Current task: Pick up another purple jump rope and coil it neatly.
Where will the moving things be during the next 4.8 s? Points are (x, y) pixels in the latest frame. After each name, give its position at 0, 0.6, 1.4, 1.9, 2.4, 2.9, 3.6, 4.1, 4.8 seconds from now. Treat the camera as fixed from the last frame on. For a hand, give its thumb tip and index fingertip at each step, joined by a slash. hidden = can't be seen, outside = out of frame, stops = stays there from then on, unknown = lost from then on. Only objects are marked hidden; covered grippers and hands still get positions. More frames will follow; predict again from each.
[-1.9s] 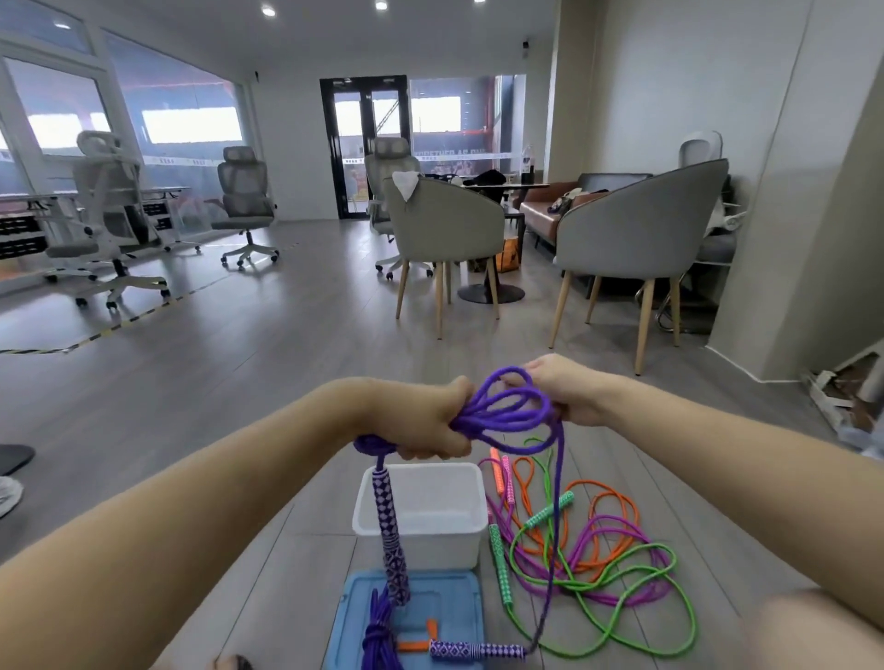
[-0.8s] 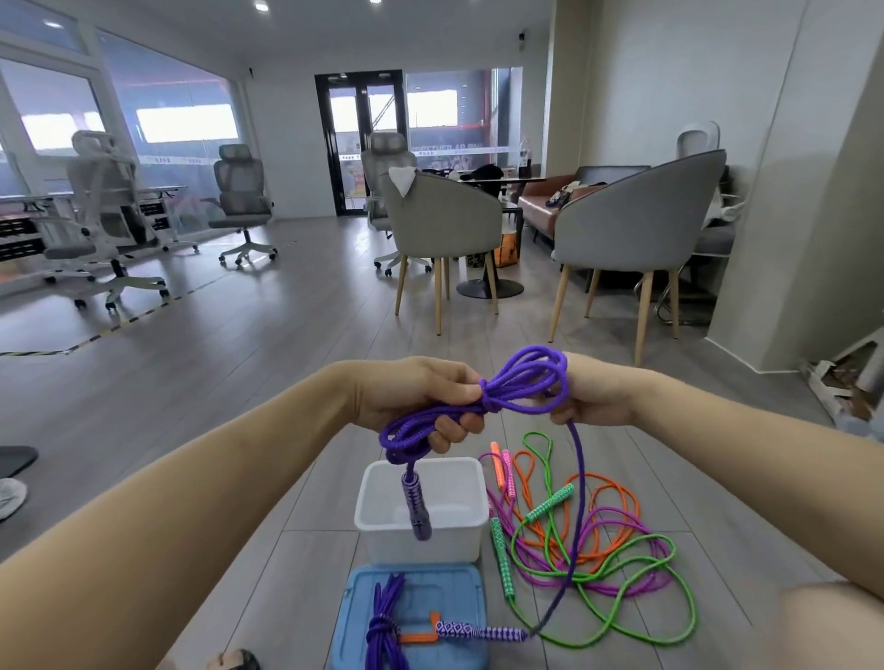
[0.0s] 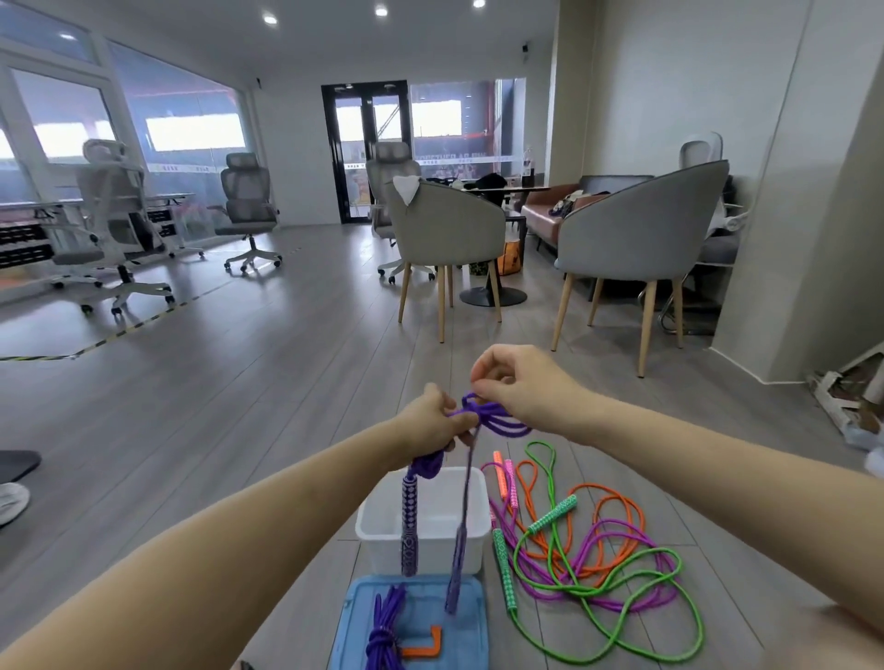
purple jump rope with patterned handles: (466, 419) (451, 369) (503, 446) (448, 370) (490, 412) (450, 400) (483, 346) (507, 473) (485, 350)
left hand: (478, 417)/(461, 414) (451, 370)/(439, 371) (499, 434)/(488, 437) (436, 363)/(440, 374) (484, 394)/(485, 408) (440, 393)/(444, 409) (473, 348)/(500, 364) (505, 451)/(493, 459) (473, 351)/(499, 367)
right hand: (477, 384)/(473, 379) (477, 380)/(461, 372) (489, 423)/(497, 436) (482, 386)/(471, 401) (510, 422)/(508, 429) (475, 381)/(476, 403) (500, 364)/(493, 380) (507, 447)/(533, 453) (507, 366)/(492, 382)

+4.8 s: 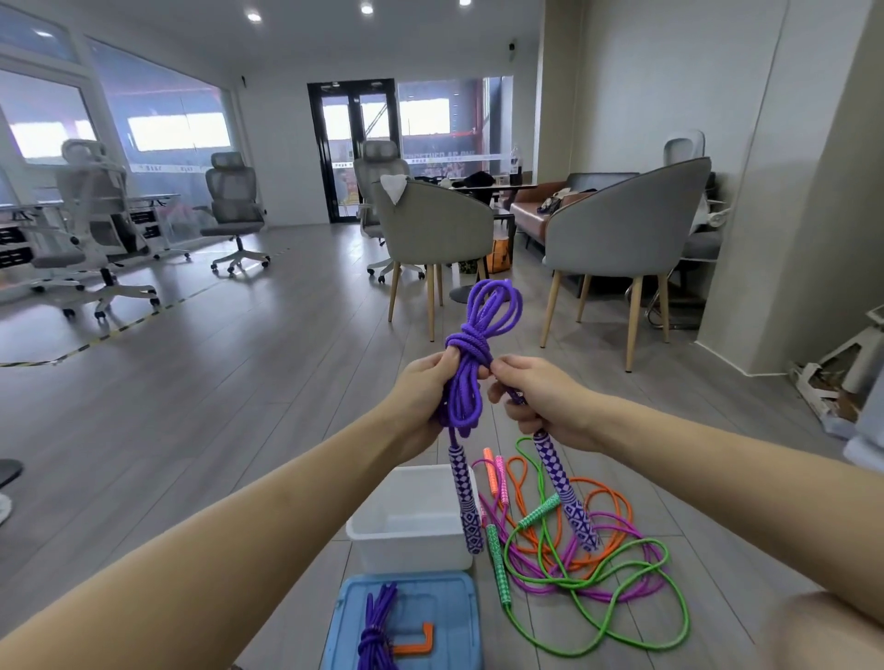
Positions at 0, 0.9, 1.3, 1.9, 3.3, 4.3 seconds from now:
purple jump rope with patterned handles: (470, 348) (478, 358) (470, 363) (466, 370) (463, 375) (472, 356)
left hand: (458, 349)/(483, 364) (478, 370)/(486, 365) (508, 387)/(495, 365) (487, 398)/(488, 376) (477, 419)/(479, 408) (471, 336)/(483, 371)
right hand: (492, 363)/(478, 379) (503, 360)/(484, 370) (491, 356)/(473, 368) (480, 402)/(471, 369) (492, 410)/(478, 384) (505, 370)/(504, 381)

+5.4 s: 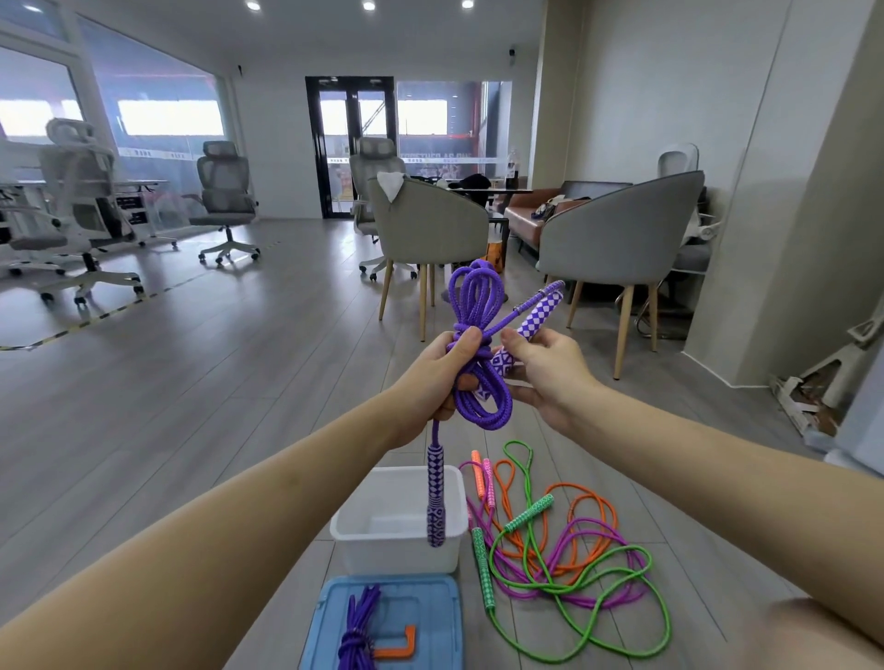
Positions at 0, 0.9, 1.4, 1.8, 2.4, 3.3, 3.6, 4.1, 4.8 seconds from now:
purple jump rope with patterned handles: (474, 347) (462, 328) (457, 327) (466, 331) (455, 332) (399, 310) (414, 325) (452, 346) (462, 347)
left hand: (479, 329)/(487, 350) (454, 312)/(476, 329) (458, 314)/(474, 323) (469, 328)/(478, 337) (481, 348)/(477, 339) (412, 319)/(417, 319) (432, 335)/(435, 336) (471, 373)/(474, 353) (470, 371)/(479, 354)
right hand: (504, 331)/(502, 337) (488, 340)/(472, 351) (482, 346)/(474, 346) (493, 366)/(473, 372) (463, 400)/(459, 355) (454, 428)/(453, 435) (456, 406)/(460, 383) (477, 351)/(464, 347) (491, 357)/(480, 349)

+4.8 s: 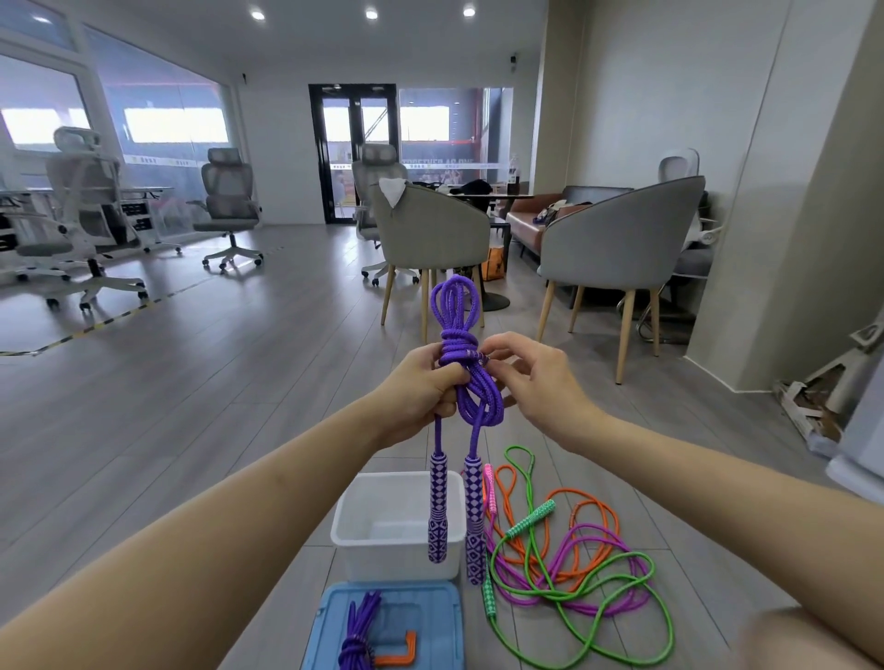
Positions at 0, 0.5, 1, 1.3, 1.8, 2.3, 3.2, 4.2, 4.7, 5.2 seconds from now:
purple jump rope with patterned handles: (461, 352) (456, 347) (488, 367) (488, 376) (507, 394) (535, 380) (488, 389) (485, 380) (495, 384) (470, 380)
left hand: (469, 376)/(479, 359) (467, 350)/(476, 360) (503, 376)/(507, 373) (504, 382)/(504, 389) (490, 482)/(491, 459) (490, 459)/(466, 485) (504, 410)/(500, 385) (497, 393)/(497, 373) (506, 398)/(504, 380) (478, 441)/(479, 427)
right hand: (490, 362)/(479, 354) (487, 362)/(480, 358) (488, 315)/(476, 326) (473, 323)/(476, 315) (513, 310)/(518, 340) (542, 295)/(550, 311) (508, 347)/(504, 320) (501, 339)/(495, 340) (508, 298)/(495, 338) (513, 278)/(479, 323)

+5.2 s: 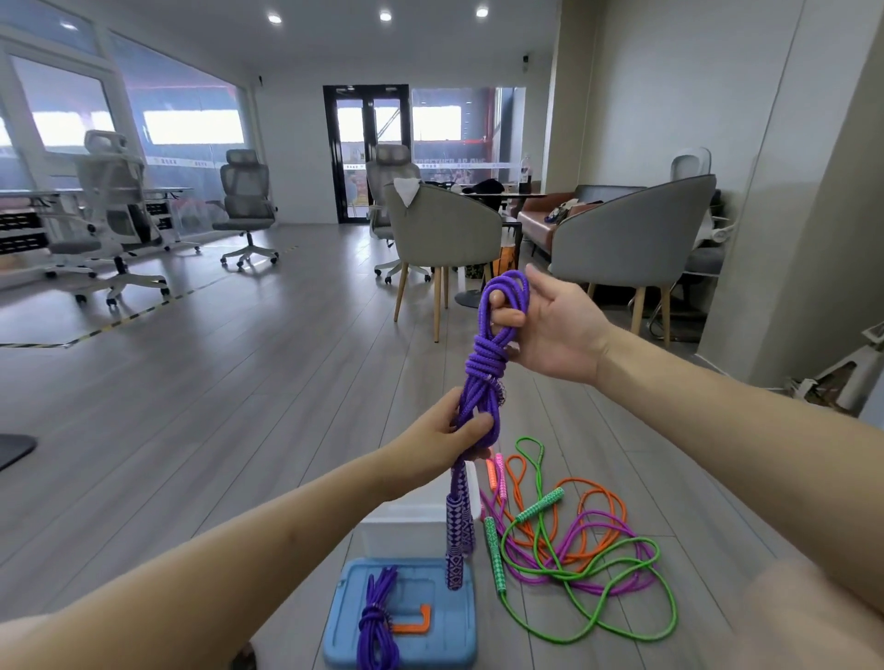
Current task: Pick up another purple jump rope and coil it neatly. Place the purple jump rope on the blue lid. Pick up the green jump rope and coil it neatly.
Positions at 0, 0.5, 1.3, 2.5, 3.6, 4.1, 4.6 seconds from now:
purple jump rope with patterned handles: (485, 362) (464, 424) (416, 599) (408, 620) stops
green jump rope: (565, 557) (565, 557) (565, 557) (565, 554) (572, 480) (546, 494) (534, 487)
left hand: (492, 415)/(492, 404) (440, 496)/(447, 487) outside/(404, 655) (453, 588)/(460, 588) (477, 412)/(487, 431) (472, 419)/(489, 430) (466, 431)/(479, 435)
right hand: (525, 268)/(494, 308) (466, 360)/(474, 374) (411, 610)/(420, 584) (491, 592)/(509, 594) (566, 381)/(558, 397) (532, 419)/(524, 430) (551, 428)/(547, 429)

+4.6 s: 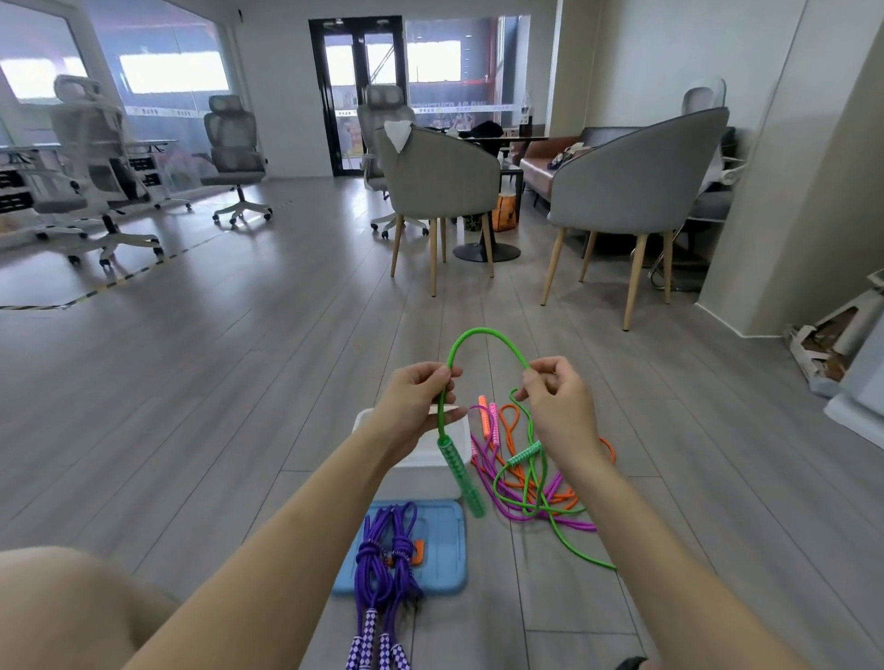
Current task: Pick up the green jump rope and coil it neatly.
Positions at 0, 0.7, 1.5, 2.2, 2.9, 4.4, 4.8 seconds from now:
green jump rope: (518, 428) (479, 412) (456, 412) (458, 409) (482, 416) (462, 397) (397, 373)
left hand: (447, 375)/(461, 379) (476, 388)/(492, 394) (439, 374)/(453, 381) (447, 375)/(461, 391) (487, 408)/(500, 426) (460, 382)/(475, 397) (382, 355)/(401, 362)
right hand: (532, 370)/(528, 371) (490, 399)/(479, 386) (488, 414)/(477, 413) (512, 399)/(515, 400) (489, 406)/(502, 396) (476, 408)/(467, 386) (515, 394)/(509, 394)

